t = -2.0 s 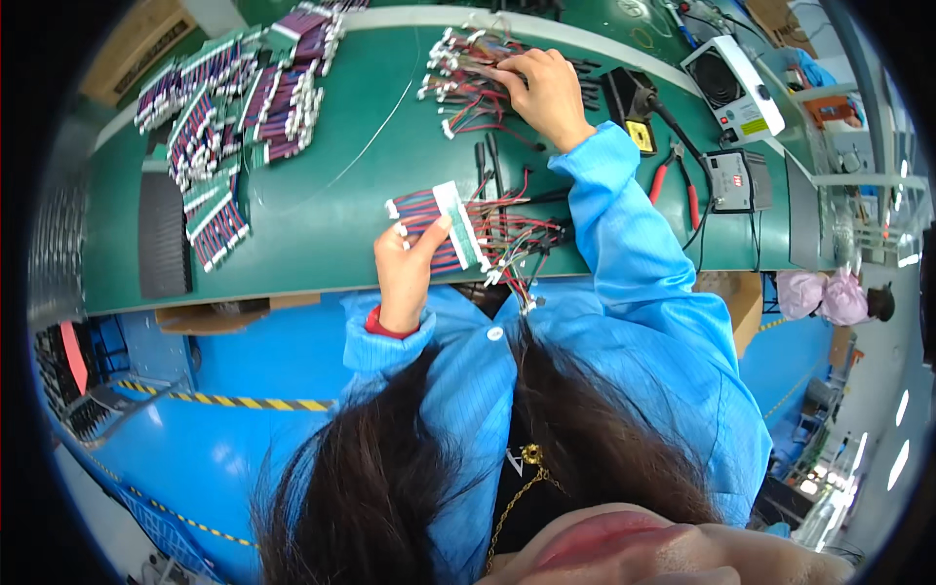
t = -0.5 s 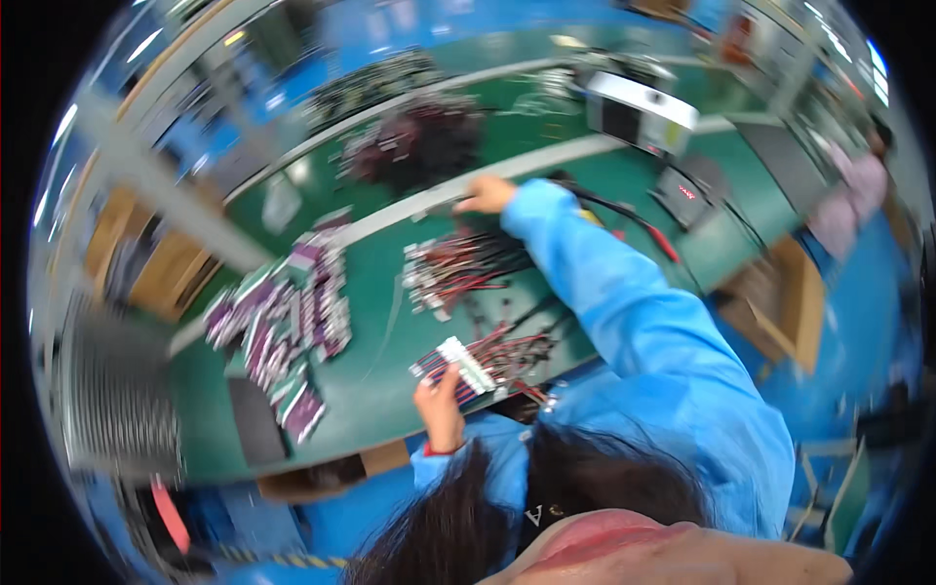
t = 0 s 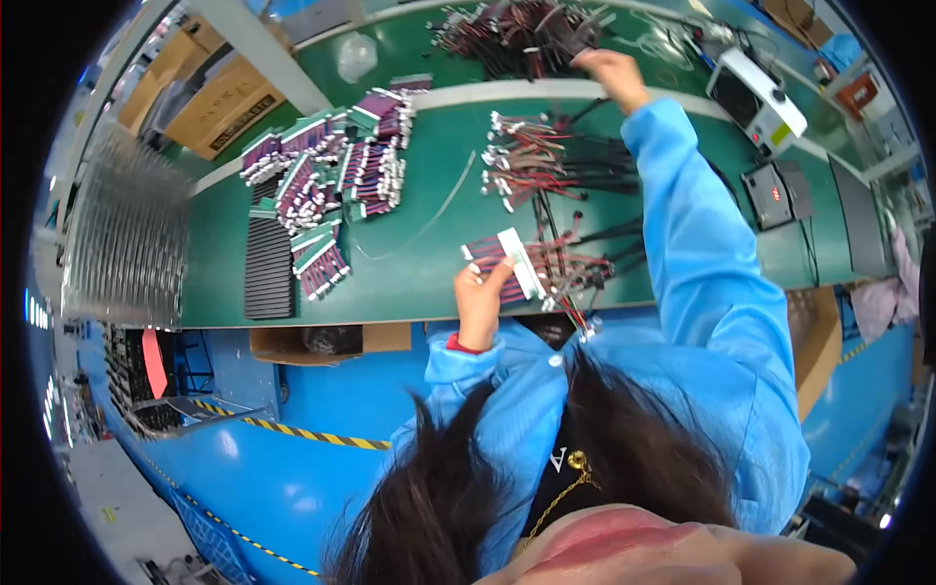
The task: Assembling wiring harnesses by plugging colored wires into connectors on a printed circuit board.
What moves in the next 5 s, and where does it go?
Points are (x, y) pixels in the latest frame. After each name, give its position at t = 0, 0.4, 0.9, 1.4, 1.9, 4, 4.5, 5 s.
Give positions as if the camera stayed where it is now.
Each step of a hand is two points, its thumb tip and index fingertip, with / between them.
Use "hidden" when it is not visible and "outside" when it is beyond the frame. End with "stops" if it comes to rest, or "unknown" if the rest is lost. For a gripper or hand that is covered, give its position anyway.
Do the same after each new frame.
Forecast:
black cable with colored leads and white plugs: (588, 108) (596, 141) (606, 187) (608, 209) (594, 196) (606, 211) (608, 223) (606, 228)
right hand: (584, 52)/(580, 53) (621, 90)/(619, 86) (633, 196)/(628, 188) (624, 199)/(620, 189) (590, 173)/(587, 166) (593, 192)/(583, 185) (603, 208)/(599, 202) (604, 217)/(600, 220)

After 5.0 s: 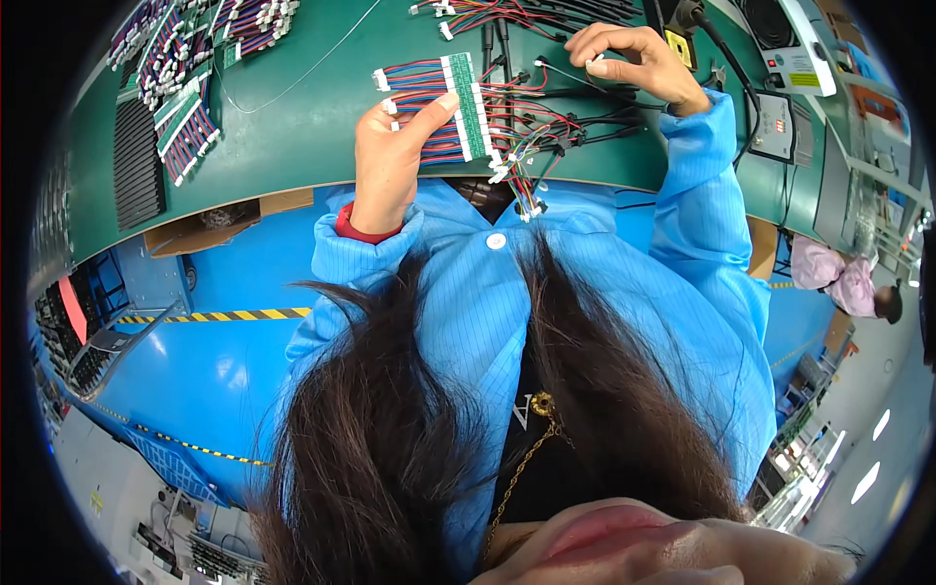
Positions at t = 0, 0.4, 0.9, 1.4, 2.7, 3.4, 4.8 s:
green circuit board with colored wires: (467, 107) (459, 118) (485, 81) (501, 91) (493, 98) (491, 99) (511, 106)
black cable with colored leads and white plugs: (588, 80) (569, 81) hidden hidden (585, 91) (549, 87) (542, 88)
left hand: (447, 102)/(446, 86) (447, 105)/(445, 107) (472, 79)/(465, 76) (487, 86)/(480, 86) (481, 93)/(475, 93) (481, 94)/(475, 93) (499, 107)/(501, 94)
right hand: (588, 66)/(581, 68) (591, 73)/(598, 69) (683, 11)/(677, 9) (743, 27)/(729, 21) (583, 56)/(567, 58) (537, 57)/(529, 56) (533, 82)/(531, 83)

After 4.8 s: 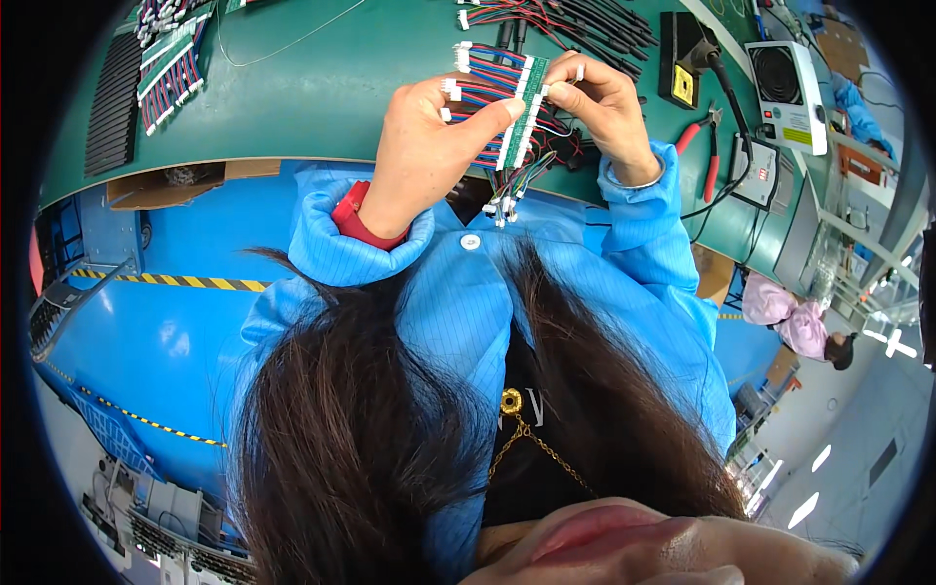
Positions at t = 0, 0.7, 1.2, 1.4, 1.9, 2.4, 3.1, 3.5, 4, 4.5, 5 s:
green circuit board with colored wires: (522, 113) (537, 116) (537, 118) (538, 120) (531, 125) (469, 117) (465, 110) (465, 109) (467, 114) (468, 111) (473, 106)
bundle of black cables with red leads: (570, 23) (570, 23) (570, 23) (570, 23) (570, 23) (570, 23) (570, 23) outside outside outside outside
black cable with colored leads and white plugs: hidden hidden hidden hidden hidden hidden hidden hidden hidden outside (561, 8)
left hand: (511, 111)/(514, 98) (526, 114)/(534, 102) (530, 120)/(534, 106) (531, 121)/(535, 108) (524, 125)/(528, 112) (458, 110)/(461, 98) (451, 105)/(452, 92) stops
right hand: (545, 92)/(542, 92) (557, 93)/(556, 93) (558, 93)/(557, 94) (558, 96)/(556, 94) (548, 98)/(548, 97) (535, 50)/(528, 36) outside outside outside outside (616, 4)/(609, 0)

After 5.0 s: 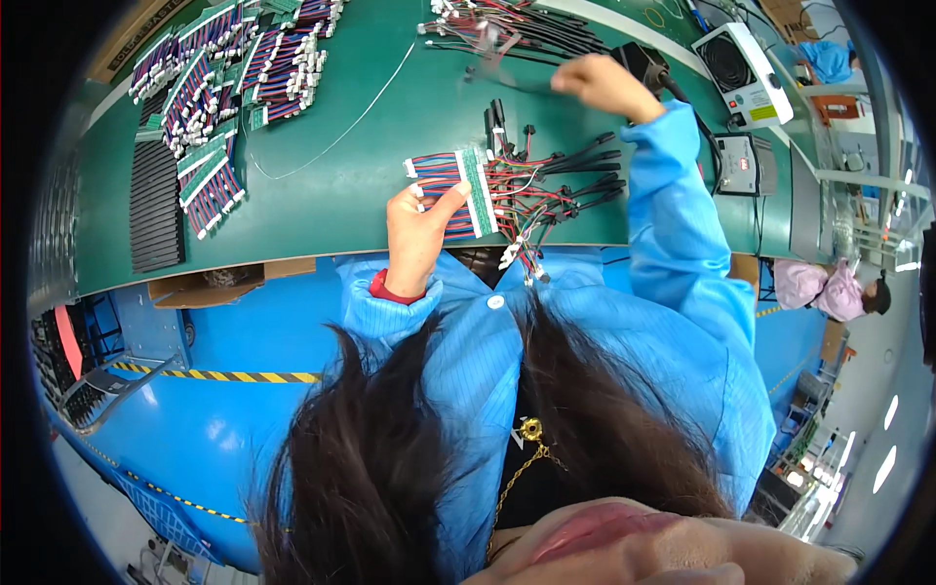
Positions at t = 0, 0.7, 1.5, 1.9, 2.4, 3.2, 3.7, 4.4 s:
green circuit board with colored wires: (477, 190) (477, 194) (478, 196) (463, 179) (488, 173) stops
black cable with colored leads and white plugs: (524, 82) (625, 40) (554, 121) (599, 66) (581, 60) (570, 75) (559, 96) (622, 65)
left hand: (460, 192)/(457, 182) (461, 193)/(459, 182) (461, 190)/(459, 177) (441, 177)/(432, 177) (472, 46)/(475, 30) (493, 60)/(499, 55) (496, 66)/(495, 68) (477, 92)/(471, 65)
right hand: (565, 64)/(560, 61) (620, 93)/(616, 91) (605, 125)/(599, 126) (633, 106)/(616, 102) (628, 96)/(612, 91) (610, 107)/(607, 96) (606, 112)/(602, 99) (678, 116)/(673, 104)

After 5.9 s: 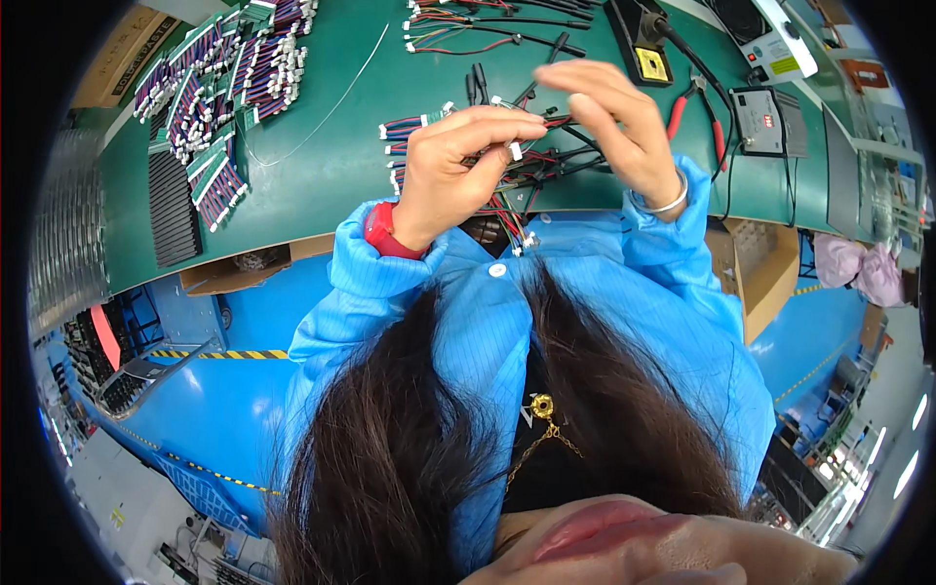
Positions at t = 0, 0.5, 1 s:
black cable with colored leads and white plugs: (550, 124) (518, 128) (514, 123)
left hand: (508, 146)/(534, 127) (497, 140)/(483, 105) (488, 139)/(465, 104)
right hand: (572, 100)/(556, 83) (519, 127)/(502, 116) (512, 123)/(504, 113)

